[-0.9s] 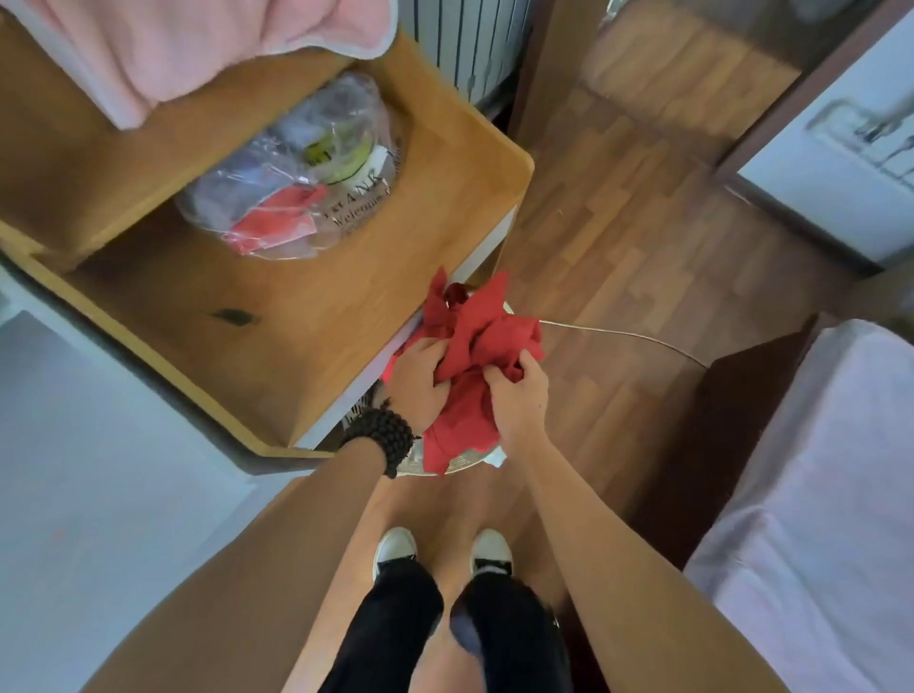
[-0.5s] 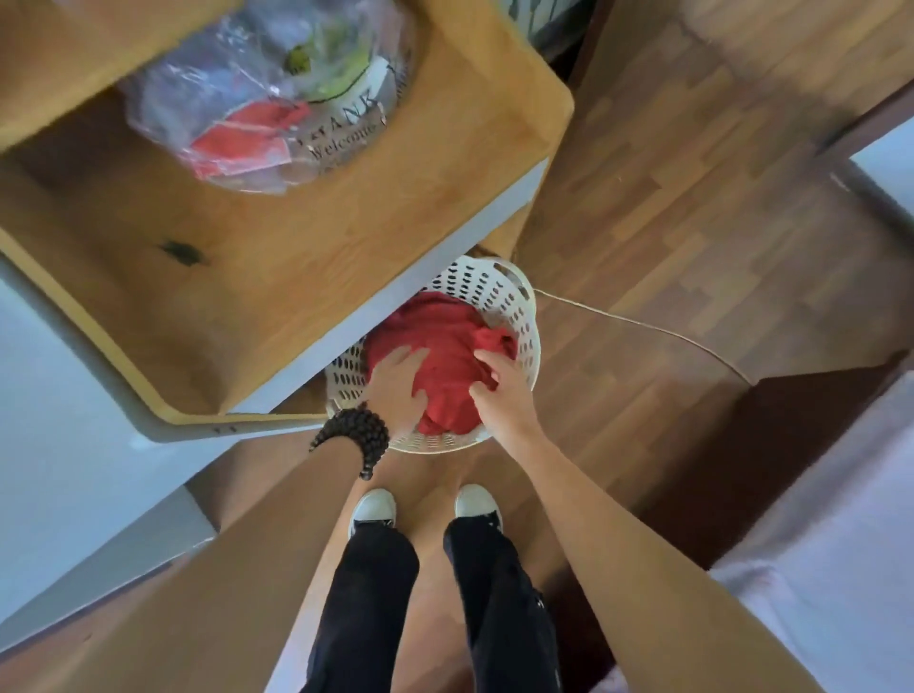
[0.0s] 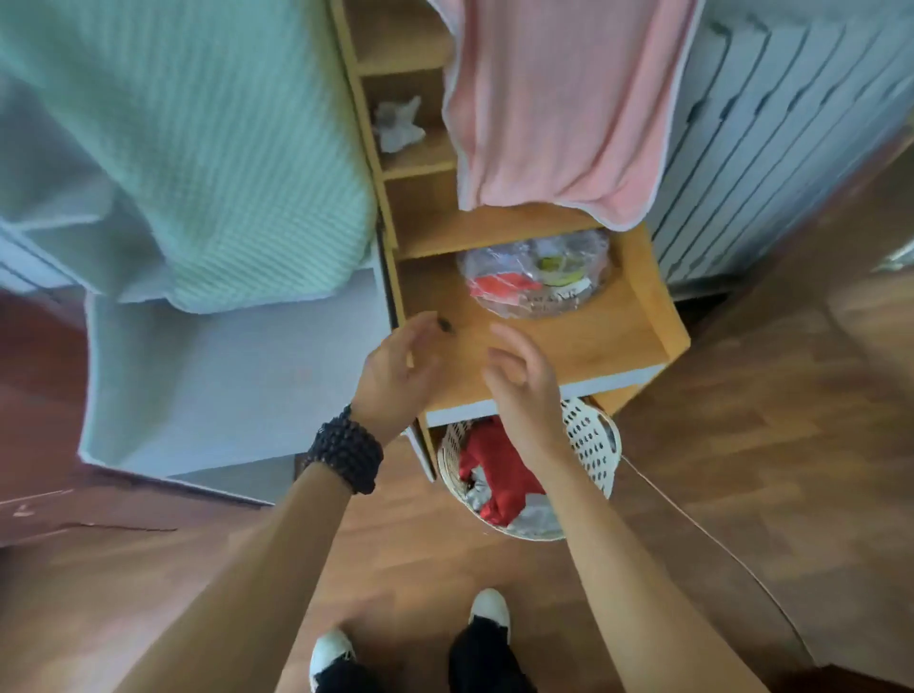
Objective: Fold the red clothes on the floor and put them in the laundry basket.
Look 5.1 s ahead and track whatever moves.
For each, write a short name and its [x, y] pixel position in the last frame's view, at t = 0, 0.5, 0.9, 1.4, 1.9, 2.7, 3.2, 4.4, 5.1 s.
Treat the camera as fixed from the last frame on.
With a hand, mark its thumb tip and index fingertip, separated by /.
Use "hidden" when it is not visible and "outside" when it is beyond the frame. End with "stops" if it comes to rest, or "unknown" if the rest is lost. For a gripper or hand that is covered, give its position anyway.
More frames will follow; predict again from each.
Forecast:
left hand: [432, 359]/[437, 317] outside unknown
right hand: [487, 364]/[486, 322] outside unknown

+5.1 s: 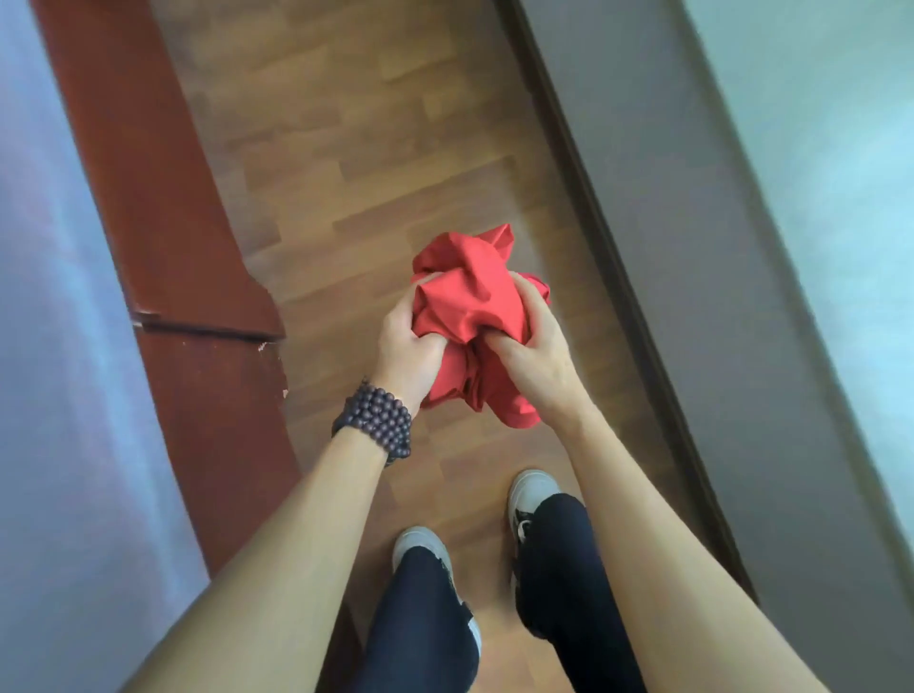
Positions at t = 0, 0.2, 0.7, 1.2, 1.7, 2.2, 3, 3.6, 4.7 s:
red garment: [474, 317] [684, 147] hidden hidden hidden hidden hidden hidden hidden
left hand: [450, 325]/[455, 277] [570, 228]/[659, 118] unknown
right hand: [490, 338]/[491, 274] [745, 259]/[700, 113] unknown

